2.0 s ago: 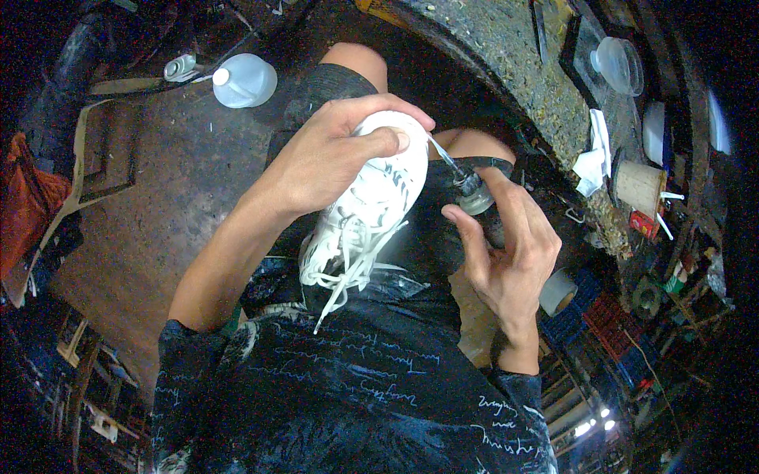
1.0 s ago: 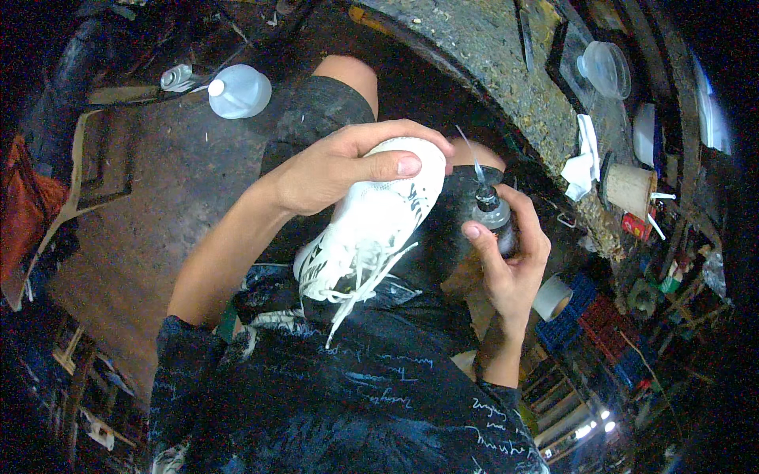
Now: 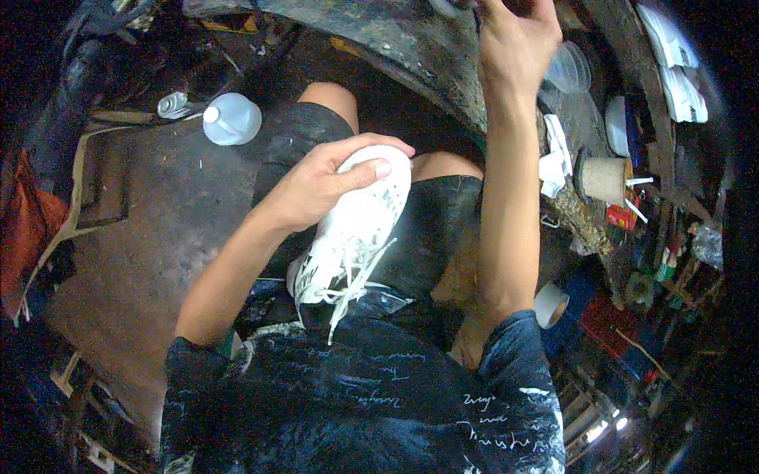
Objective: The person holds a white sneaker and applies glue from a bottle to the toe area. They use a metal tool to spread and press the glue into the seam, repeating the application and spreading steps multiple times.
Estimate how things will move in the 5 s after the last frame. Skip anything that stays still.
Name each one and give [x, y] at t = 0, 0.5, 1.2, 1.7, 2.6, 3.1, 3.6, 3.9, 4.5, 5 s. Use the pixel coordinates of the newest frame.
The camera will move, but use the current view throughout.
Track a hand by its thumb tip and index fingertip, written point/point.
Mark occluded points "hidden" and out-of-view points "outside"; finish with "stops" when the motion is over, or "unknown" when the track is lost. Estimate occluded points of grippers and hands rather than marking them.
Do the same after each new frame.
white sneaker: [355, 225] [347, 220] [361, 216] [365, 212] [366, 213] [367, 211] [363, 210] [363, 211] stops
glue bottle with thin nozzle: [457, 6] [482, 18] [471, 197] [475, 190] [477, 191] [515, 135] outside outside hidden hidden
metal knife-like tool: [485, 43] [485, 43] [485, 43] [485, 43] [485, 43] [485, 43] [487, 20] [487, 11] [508, 159] [485, 191]
left hand: [386, 171]/[407, 155] [381, 160]/[396, 149] [397, 158]/[407, 150] [400, 153]/[410, 145] [404, 152]/[414, 146] [403, 152]/[415, 142] [392, 154]/[408, 141] [398, 157]/[413, 142] [403, 159]/[417, 147] [403, 161]/[417, 147]
right hand: outside [483, 2]/outside [453, 201]/[473, 170] [457, 194]/[474, 160] [459, 196]/[478, 160] [510, 119]/[524, 95] outside [490, 19]/[515, 11] [502, 154]/[515, 144] [455, 185]/[476, 175]

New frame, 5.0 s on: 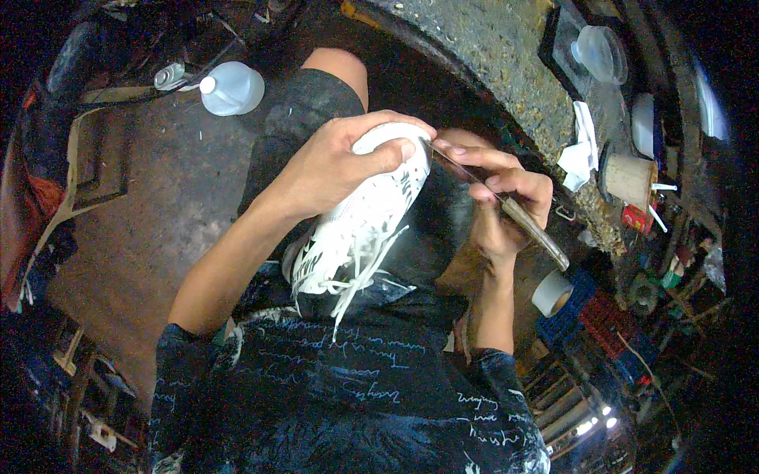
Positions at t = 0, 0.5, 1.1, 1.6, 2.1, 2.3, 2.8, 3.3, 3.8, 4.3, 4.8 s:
white sneaker: [361, 211] [362, 215] [359, 218] [359, 219] [360, 219] [359, 220] [357, 220] [360, 216] [359, 215] [329, 208] [328, 219]
metal knife-like tool: [500, 198] [501, 204] [501, 199] [487, 221] [501, 206] [491, 220] [485, 218] [485, 218] [495, 178] [453, 208] [431, 236]
left hand: [408, 152]/[425, 134] [424, 163]/[426, 143] [422, 166]/[420, 144] [423, 168]/[425, 147] [416, 156]/[423, 145] [415, 159]/[424, 144] [408, 162]/[420, 148] [410, 154]/[421, 142] [399, 151]/[415, 144] [343, 163]/[361, 114] [359, 173]/[357, 126]
right hand: [467, 186]/[492, 176] [443, 164]/[455, 160] [440, 158]/[458, 153] [435, 177]/[449, 173] [440, 182]/[457, 173] [439, 187]/[447, 177] [428, 178]/[438, 177] [427, 168]/[445, 165] [426, 163]/[438, 152] [418, 194]/[435, 165] [384, 216]/[411, 195]

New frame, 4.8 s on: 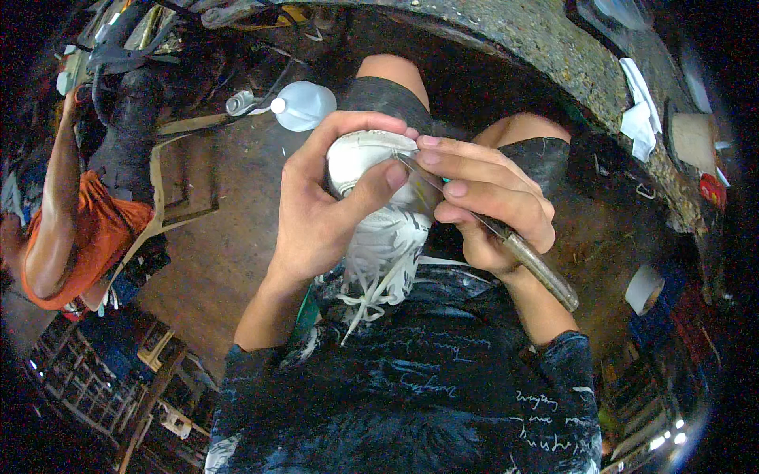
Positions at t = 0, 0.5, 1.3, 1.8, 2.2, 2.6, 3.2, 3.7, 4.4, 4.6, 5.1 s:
white sneaker: [379, 216] [389, 211] [393, 202] [388, 204] [390, 204] [392, 204] [392, 204] [385, 211] stops
metal knife-like tool: [490, 225] [496, 220] [509, 198] [512, 214] [514, 208] [516, 214] [521, 210] [511, 222] [492, 242] stops
left hand: [403, 167]/[394, 123] [407, 159]/[407, 122] [411, 147]/[409, 112] [405, 150]/[404, 112] [405, 153]/[404, 114] [411, 155]/[410, 115] [417, 148]/[413, 118] [394, 143]/[401, 125] [392, 139]/[395, 126] [393, 137]/[396, 127] [398, 133]/[400, 126]
right hand: [432, 207]/[451, 181] [434, 170]/[449, 156] [445, 164]/[465, 149] [453, 184]/[470, 167] [453, 182]/[469, 166] [454, 177]/[463, 161] [454, 169]/[462, 149] [451, 192]/[457, 178] [435, 193]/[452, 181] stops

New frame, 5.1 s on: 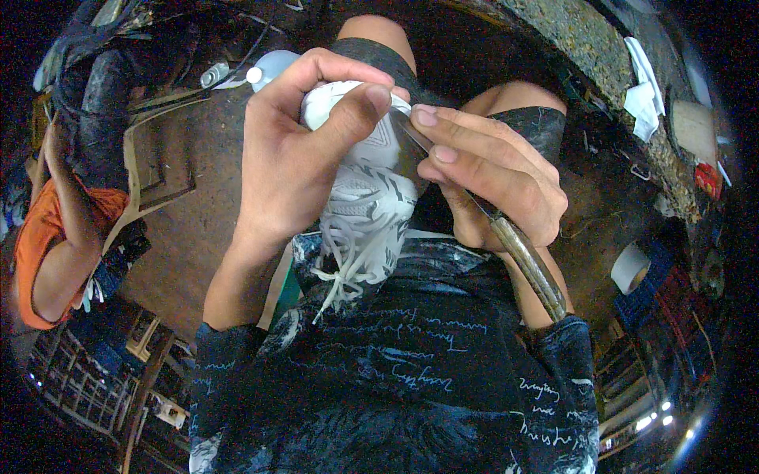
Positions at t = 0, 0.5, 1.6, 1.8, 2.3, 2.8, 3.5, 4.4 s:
white sneaker: [365, 181] [368, 177] [374, 173] [373, 173] [375, 170] [377, 164] [375, 169] [379, 162]
metal knife-like tool: [491, 213] [512, 178] [514, 188] [513, 185] [514, 177] [504, 165] [508, 180] [603, 80]
left hand: [384, 92]/[386, 85] [384, 86]/[385, 83] [405, 103]/[398, 79] [409, 112]/[400, 76] [406, 105]/[400, 74] [408, 95]/[400, 72] [404, 106]/[401, 75] [413, 93]/[400, 73]
right hand: [423, 158]/[444, 148] [430, 147]/[457, 133] [448, 131]/[461, 108] [449, 127]/[463, 105] [433, 118]/[460, 102] [437, 114]/[458, 100] [441, 143]/[463, 128] [547, 47]/[543, 54]

